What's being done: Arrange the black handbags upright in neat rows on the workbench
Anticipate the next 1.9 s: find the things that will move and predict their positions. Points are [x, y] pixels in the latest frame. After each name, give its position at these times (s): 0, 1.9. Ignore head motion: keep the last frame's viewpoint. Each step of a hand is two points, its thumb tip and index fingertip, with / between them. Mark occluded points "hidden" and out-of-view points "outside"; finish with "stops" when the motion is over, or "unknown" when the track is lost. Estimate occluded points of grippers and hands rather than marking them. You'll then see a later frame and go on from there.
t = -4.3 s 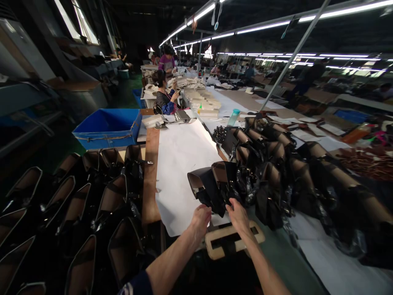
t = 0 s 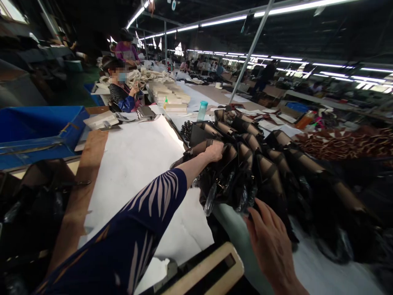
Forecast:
black handbag with tan lining: [204, 168] [199, 155]
left hand: [226, 153]/[222, 149] [203, 179]/[205, 160]
right hand: [249, 217]/[248, 207] [213, 184]/[215, 187]

